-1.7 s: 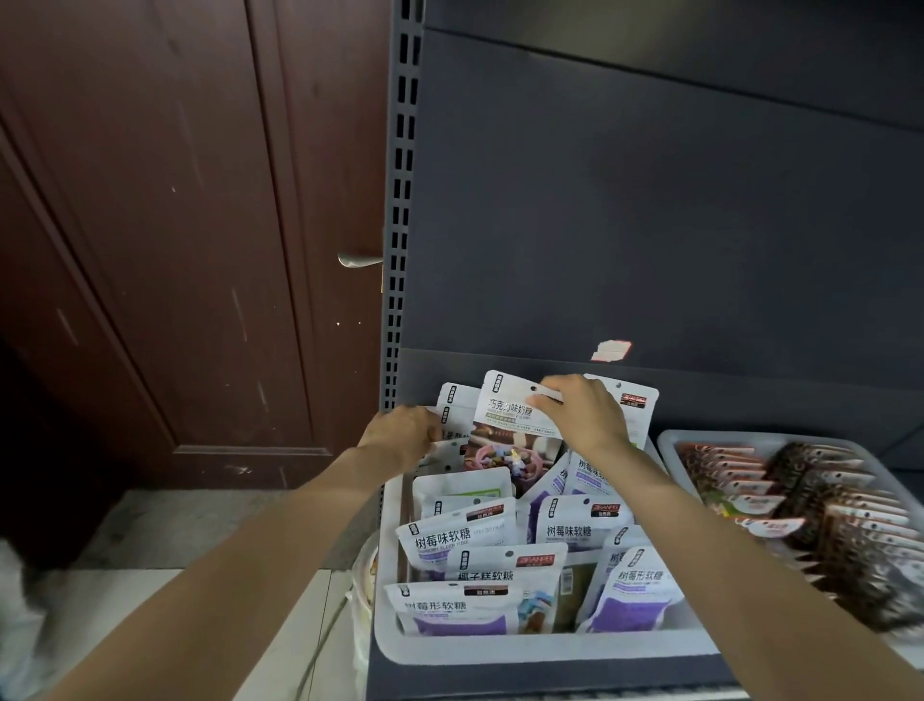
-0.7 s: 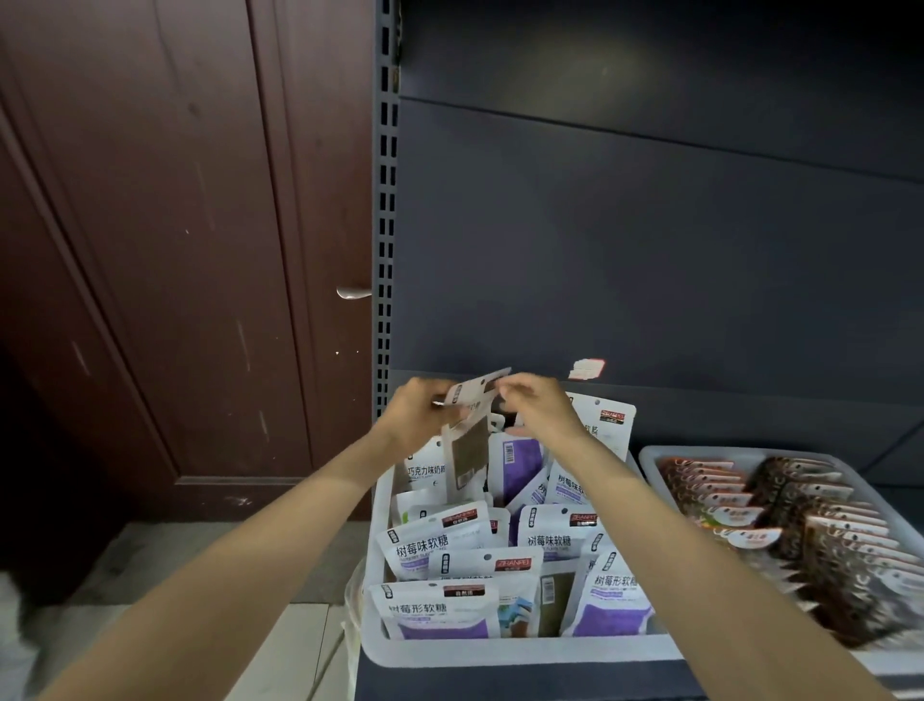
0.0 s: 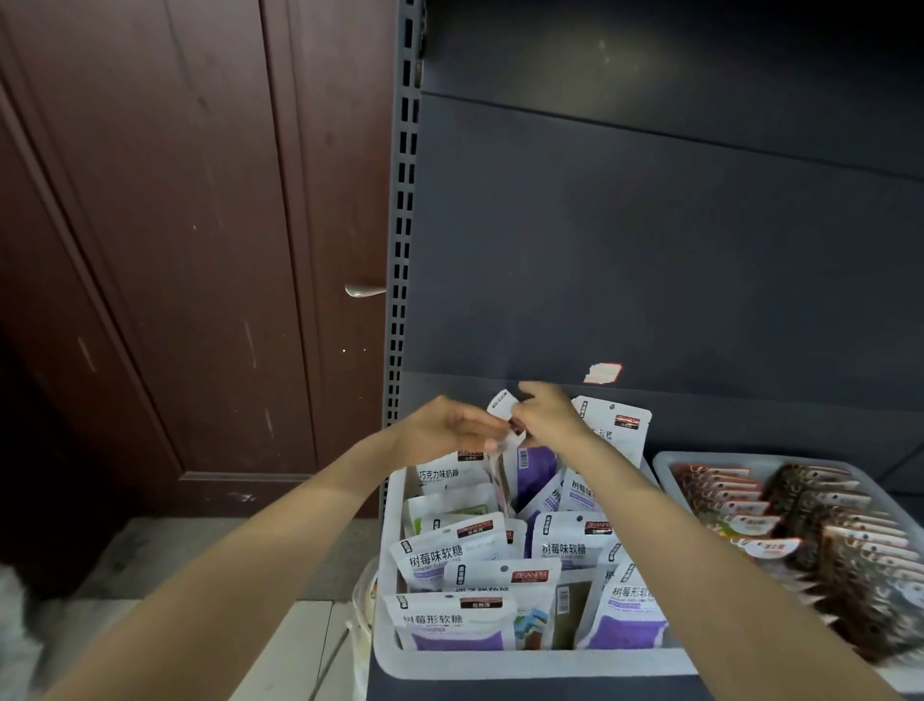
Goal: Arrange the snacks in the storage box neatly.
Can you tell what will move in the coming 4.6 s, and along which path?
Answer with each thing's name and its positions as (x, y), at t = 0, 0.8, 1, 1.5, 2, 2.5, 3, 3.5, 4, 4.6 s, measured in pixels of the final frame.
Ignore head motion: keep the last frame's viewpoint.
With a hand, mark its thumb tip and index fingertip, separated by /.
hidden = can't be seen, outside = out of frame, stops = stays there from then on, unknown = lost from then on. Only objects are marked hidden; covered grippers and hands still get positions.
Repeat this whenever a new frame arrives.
chocolate milk candy pouch: (505, 434) (526, 430) (530, 433) (530, 446) (458, 430) (452, 460) (453, 463) (422, 449) (424, 429) hidden
chocolate milk candy pouch: (465, 426) (465, 426) (465, 426) (465, 426) (465, 426) (465, 426) (465, 426) (474, 437) (479, 409) (529, 449)
left hand: (492, 449)/(507, 427) (423, 469)/(432, 470) (421, 465)/(437, 466) (439, 469)/(455, 470) (402, 465)/(418, 463) (414, 436)/(424, 414) (419, 431)/(427, 432) (426, 412)/(432, 397) (516, 450)/(496, 433) (497, 424)/(495, 422)
right hand: (510, 410)/(509, 402) (570, 388)/(538, 364) (572, 388)/(537, 365) (552, 405)/(542, 400) (481, 410)/(469, 404) (481, 436)/(472, 438) (493, 430)/(485, 429) (525, 402)/(525, 412) (510, 421)/(489, 427) (531, 438)/(544, 432)

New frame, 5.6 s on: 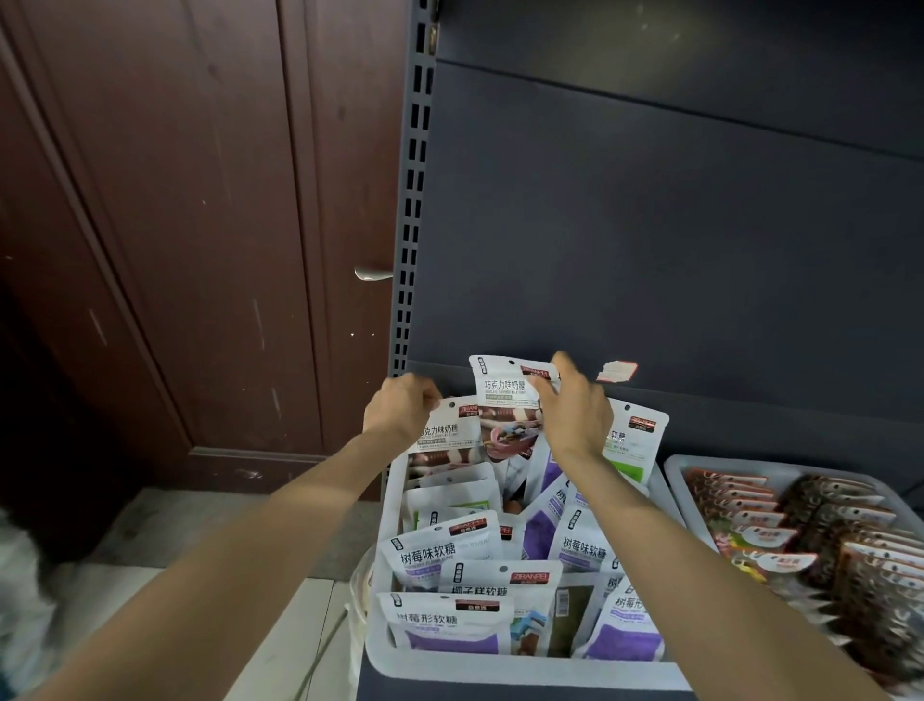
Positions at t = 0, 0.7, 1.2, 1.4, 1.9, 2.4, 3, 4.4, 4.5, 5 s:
chocolate milk candy pouch: (511, 408) (473, 452) hidden hidden hidden hidden hidden hidden hidden hidden
white and green star gummy pouch: hidden hidden hidden hidden (472, 448) (508, 444) (481, 479) (480, 495) (489, 494) (483, 486)
white and purple raspberry gummy pouch: hidden hidden hidden hidden hidden hidden hidden (553, 466) (547, 472) (527, 467)
left hand: (424, 395)/(435, 398) (464, 418)/(476, 418) (478, 483)/(482, 481) (462, 484)/(486, 481) (460, 495)/(480, 491) (470, 495)/(487, 452) (460, 505)/(459, 422) (460, 493)/(469, 481) (469, 492)/(474, 480) (467, 490)/(471, 474)
right hand: (535, 370)/(554, 361) (506, 433)/(511, 406) (516, 470)/(500, 461) (539, 434)/(522, 409) (506, 417)/(508, 415) (544, 416)/(517, 375) (514, 465)/(471, 461) (566, 417)/(551, 406) (554, 426)/(543, 421) (517, 424)/(504, 415)

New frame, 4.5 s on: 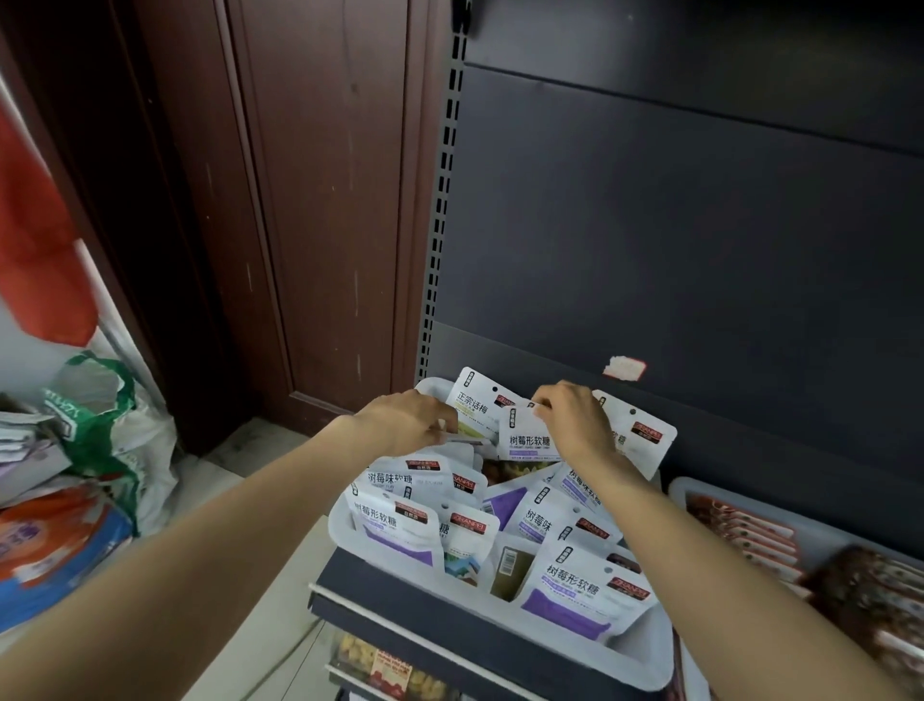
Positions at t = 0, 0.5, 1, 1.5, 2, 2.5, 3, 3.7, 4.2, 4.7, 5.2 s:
white and purple raspberry gummy pouch: (527, 442) (506, 430) (489, 427) (466, 411) hidden hidden hidden hidden hidden hidden hidden
preserved plum pouch: (481, 406) (481, 406) (481, 406) (481, 406) (470, 382) (481, 376) (488, 397) (530, 431) (523, 413) (480, 396) (451, 398)
left hand: (443, 430)/(454, 426) (444, 430)/(454, 421) (433, 437)/(457, 434) (437, 416)/(452, 378) (441, 428)/(453, 427) (452, 432)/(479, 370) (452, 440)/(471, 402) (445, 418)/(462, 423) (455, 375)/(468, 379) (431, 387)/(442, 376) (448, 382)/(459, 366)
right hand: (542, 401)/(536, 397) (503, 387)/(497, 380) (481, 392)/(475, 387) (489, 410)/(477, 402) (490, 402)/(493, 404) (497, 382)/(489, 398) (509, 390)/(490, 386) (557, 383)/(551, 392) (564, 371)/(555, 375) (491, 367)/(491, 369) (466, 382)/(465, 371)

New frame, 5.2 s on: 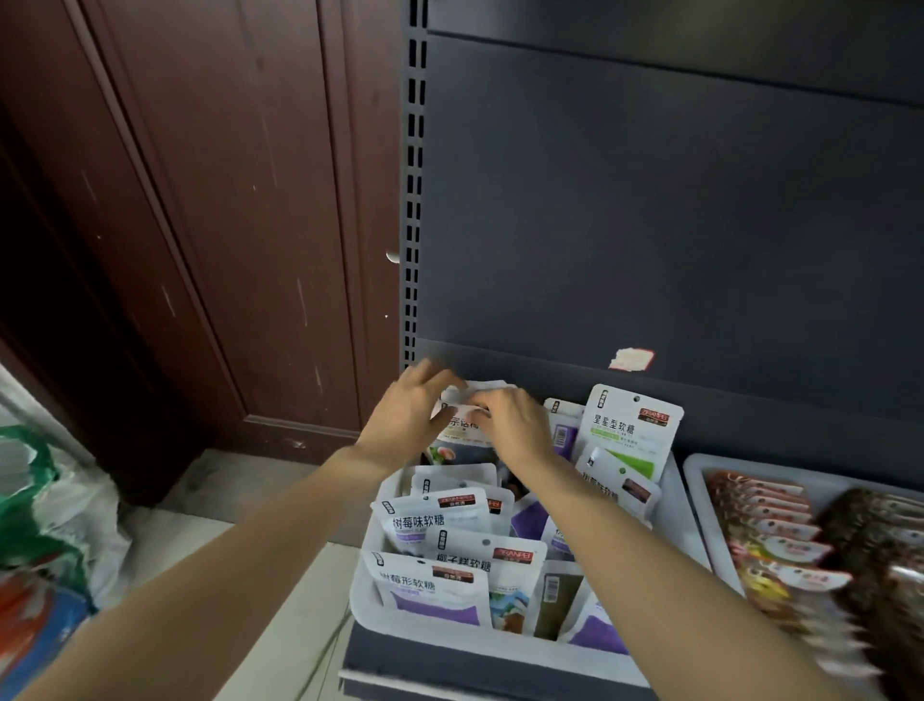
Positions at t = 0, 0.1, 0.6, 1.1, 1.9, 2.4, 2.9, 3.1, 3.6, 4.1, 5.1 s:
raspberry gummy pouch with dark berry picture: hidden hidden hidden hidden hidden (500, 525) (504, 488) (498, 480) (480, 461) (533, 458) (464, 435)
left hand: (450, 407)/(458, 386) (454, 427)/(458, 415) (463, 498)/(470, 459) (457, 520)/(465, 456) (467, 521)/(465, 465) (471, 564)/(458, 524) (457, 583)/(437, 484) (469, 571)/(445, 468) (423, 456)/(426, 458) (423, 468)/(417, 441) (423, 465)/(434, 453)
right hand: (469, 402)/(464, 389) (470, 408)/(460, 391) (486, 510)/(492, 425) (501, 495)/(501, 436) (485, 492)/(483, 489) (504, 514)/(488, 510) (534, 460)/(526, 459) (529, 450)/(527, 451) (514, 472)/(510, 448) (549, 416)/(552, 415) (502, 428)/(486, 409)

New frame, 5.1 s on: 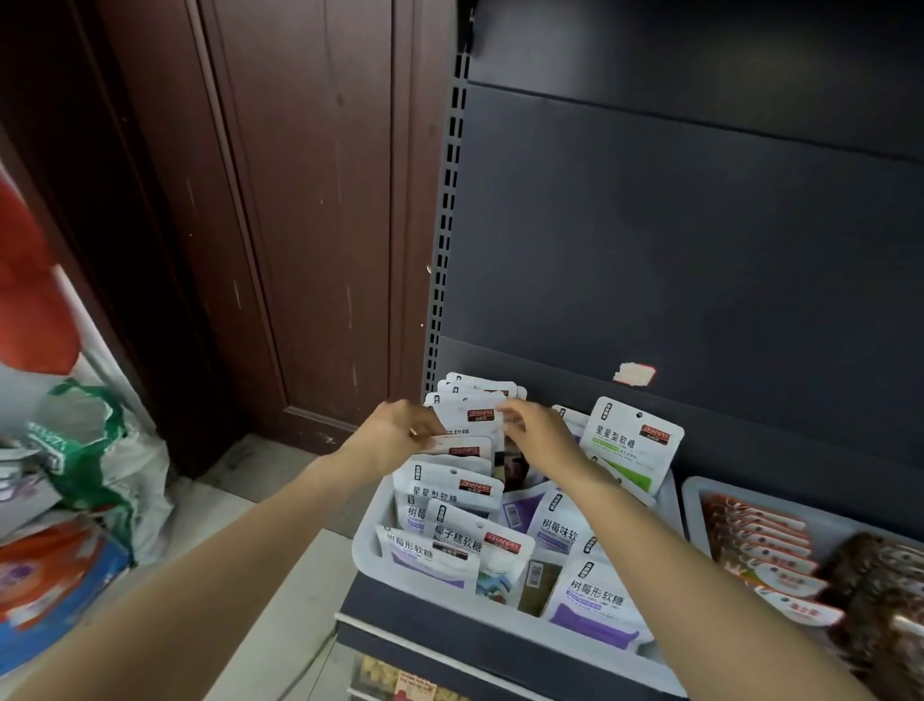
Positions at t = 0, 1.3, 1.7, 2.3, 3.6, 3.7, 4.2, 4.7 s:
white and green star gummy pouch: hidden (466, 458) (462, 468) (481, 441) (500, 431) (499, 439) (500, 445) (467, 455)
left hand: (429, 441)/(441, 433) (437, 425)/(448, 409) (428, 497)/(446, 477) (422, 446)/(418, 419) (455, 408)/(439, 408) (481, 404)/(471, 422) (457, 438)/(466, 437) (428, 445)/(438, 456)
right hand: (505, 421)/(493, 404) (482, 473)/(497, 444) (479, 483)/(485, 449) (525, 449)/(517, 447) (539, 432)/(546, 450) (516, 453)/(520, 459) (507, 450)/(549, 395) (483, 483)/(475, 484)

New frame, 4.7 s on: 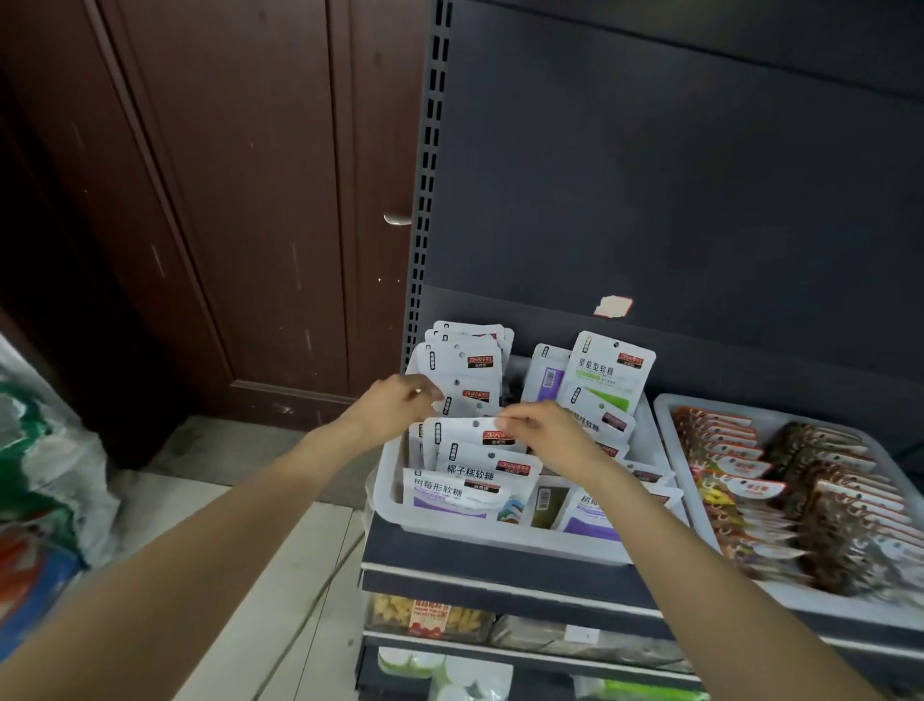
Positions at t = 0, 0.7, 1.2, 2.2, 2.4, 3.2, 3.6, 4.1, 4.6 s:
white and green star gummy pouch: (476, 434) (471, 427) (489, 382) (478, 393) (488, 401) (463, 400) hidden hidden hidden
white and green star gummy pouch: hidden hidden hidden hidden hidden (459, 435) (464, 421) (515, 368) (460, 378)
left hand: (434, 393)/(443, 403) (456, 468)/(455, 452) (475, 423)/(475, 389) (443, 408)/(430, 421) (437, 428)/(403, 451) (449, 453)/(457, 386) (442, 448)/(451, 449) (453, 431)/(461, 418) (484, 408)/(458, 350)
right hand: (495, 421)/(484, 424) (492, 412)/(489, 419) (525, 376)/(528, 394) (509, 411)/(504, 401) (519, 385)/(518, 376) (480, 432)/(465, 427) (479, 400)/(476, 396) (563, 340)/(564, 350) (492, 362)/(477, 368)

